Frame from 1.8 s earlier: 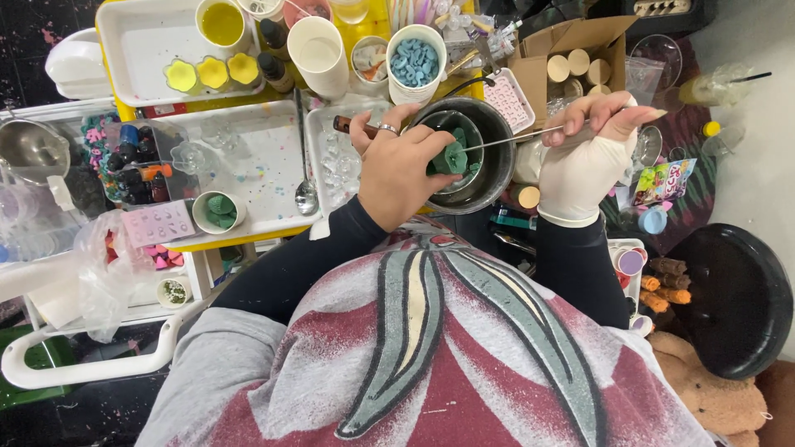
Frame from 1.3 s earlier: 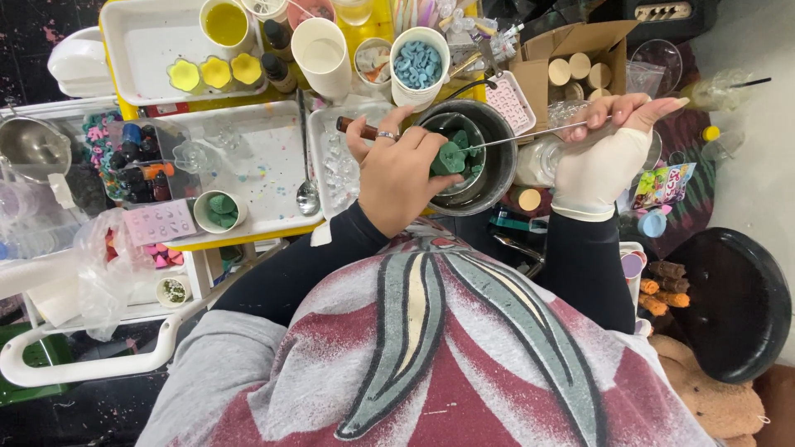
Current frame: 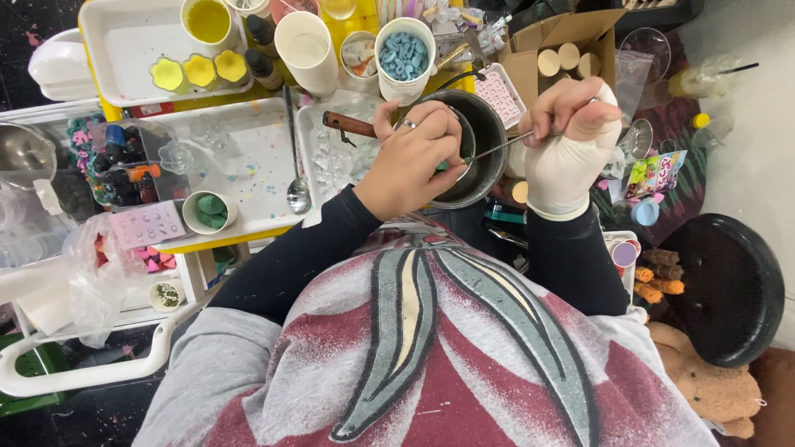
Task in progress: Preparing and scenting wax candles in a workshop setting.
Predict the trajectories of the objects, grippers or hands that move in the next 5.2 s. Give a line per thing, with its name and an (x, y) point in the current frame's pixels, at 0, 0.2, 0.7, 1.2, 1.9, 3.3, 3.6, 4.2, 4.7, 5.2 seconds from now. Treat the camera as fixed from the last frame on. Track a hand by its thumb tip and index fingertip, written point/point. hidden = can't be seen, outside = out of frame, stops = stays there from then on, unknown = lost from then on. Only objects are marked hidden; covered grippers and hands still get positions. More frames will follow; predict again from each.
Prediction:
long metal stirring spoon: (527, 134) (533, 128) (537, 99) (536, 94) (591, 105) (520, 142) (518, 142) (503, 142) (511, 142) (515, 128)
round green wax chunk: (442, 163) (441, 165) (435, 161) (433, 160) (439, 159) (427, 160) (421, 151) (416, 148) (415, 147) (412, 141)
left hand: (459, 170)/(446, 167) (458, 176)/(441, 172) (458, 177)/(440, 174) (451, 180)/(435, 174) (452, 184)/(447, 171) (410, 164)/(431, 166) (411, 167)/(433, 152) (430, 167)/(447, 106) (419, 143)/(444, 97) (404, 140)/(406, 142)
right hand: (616, 112)/(560, 128) (634, 93)/(569, 113) (654, 40)/(580, 77) (654, 25)/(584, 64) (748, 77)/(661, 80) (586, 146)/(552, 147) (588, 144)/(555, 148) (564, 140)/(534, 143) (571, 136)/(541, 146) (578, 109)/(566, 100)

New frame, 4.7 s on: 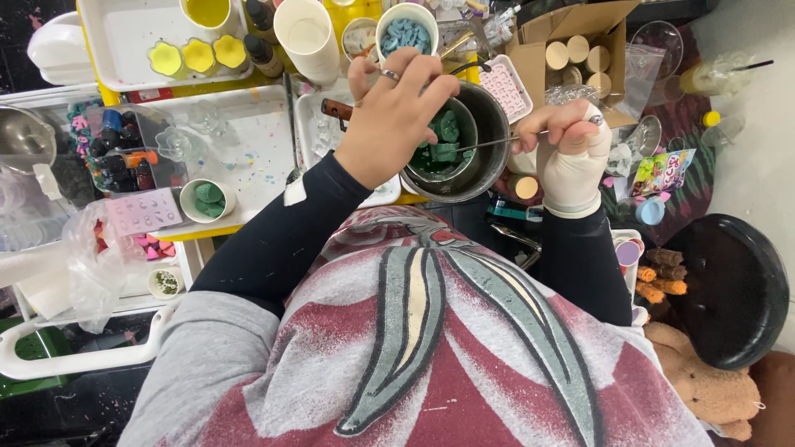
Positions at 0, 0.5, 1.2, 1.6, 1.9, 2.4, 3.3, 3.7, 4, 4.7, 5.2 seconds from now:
long metal stirring spoon: (522, 137) (527, 122) (535, 132) (557, 130) (590, 125) (534, 117) (534, 113) (556, 112) (583, 102) (552, 131) (564, 112)
left hand: (427, 135)/(454, 88) (412, 131)/(413, 134) (392, 126)/(364, 122) (391, 129)/(367, 124) (390, 127)/(370, 120) (390, 125)/(371, 117) stops
right hand: (586, 132)/(553, 141) (593, 103)/(581, 94) (577, 121)/(575, 110) (603, 112)/(600, 108) (649, 112)/(646, 103) (574, 106)/(577, 98) (582, 86)/(571, 80) (608, 90)/(602, 89) (649, 85)/(642, 80) (597, 131)/(599, 124) (619, 102)/(621, 88)

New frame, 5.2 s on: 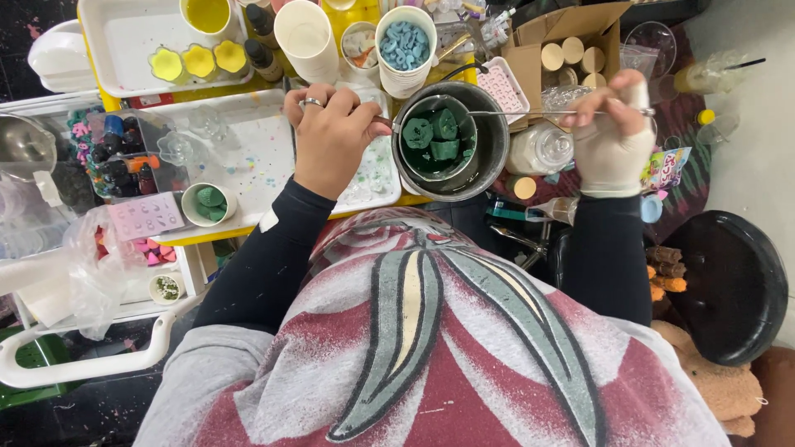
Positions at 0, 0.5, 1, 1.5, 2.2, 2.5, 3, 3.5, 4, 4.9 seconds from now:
long metal stirring spoon: (559, 113) (544, 144) (542, 130) (504, 178) (478, 198) (494, 164) (458, 197) (465, 193) (444, 216) (482, 201)
right hand: (613, 102)/(615, 88) (600, 135)/(600, 125) (585, 134)/(572, 138) (516, 182)/(515, 183) (472, 224)/(476, 209) (514, 179)/(500, 171) (461, 205)/(462, 192) (481, 220)/(475, 213) (450, 284)/(448, 265) (488, 216)/(488, 207)

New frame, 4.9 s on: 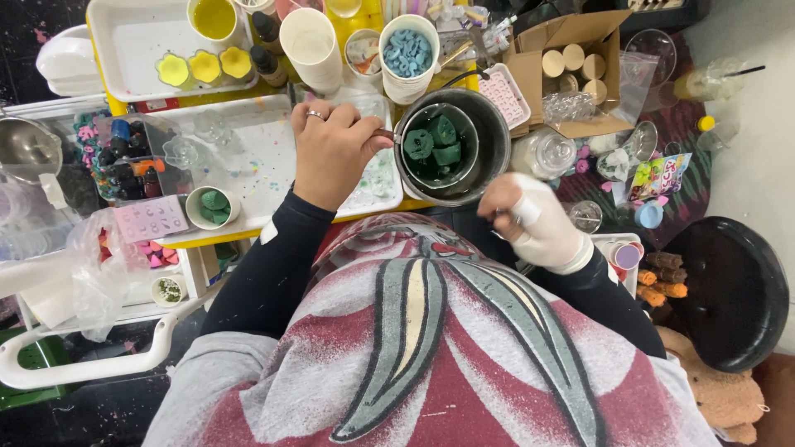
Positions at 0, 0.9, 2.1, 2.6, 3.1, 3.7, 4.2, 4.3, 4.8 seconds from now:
long metal stirring spoon: (482, 205) (460, 155) (455, 175) (439, 177) (445, 170) (457, 156) (461, 157) (444, 175) (467, 172)
small metal saucepan with wooden handle: (439, 145) (409, 144) (420, 147) stops
left hand: (391, 145)/(379, 131) (299, 103)/(319, 91) (335, 115)/(356, 114) (338, 115)/(355, 111) (336, 116)/(353, 112) (333, 114)/(351, 109) (334, 113)/(350, 108) (336, 113)/(350, 109) (272, 82)/(267, 84)
right hand: (489, 220)/(488, 211) (530, 180)/(485, 182) (472, 182)/(460, 186) (460, 183)/(447, 184) (457, 170)/(446, 174) (451, 157)/(456, 157) (465, 155)/(464, 161) (455, 175)/(447, 179) (491, 166)/(475, 182)

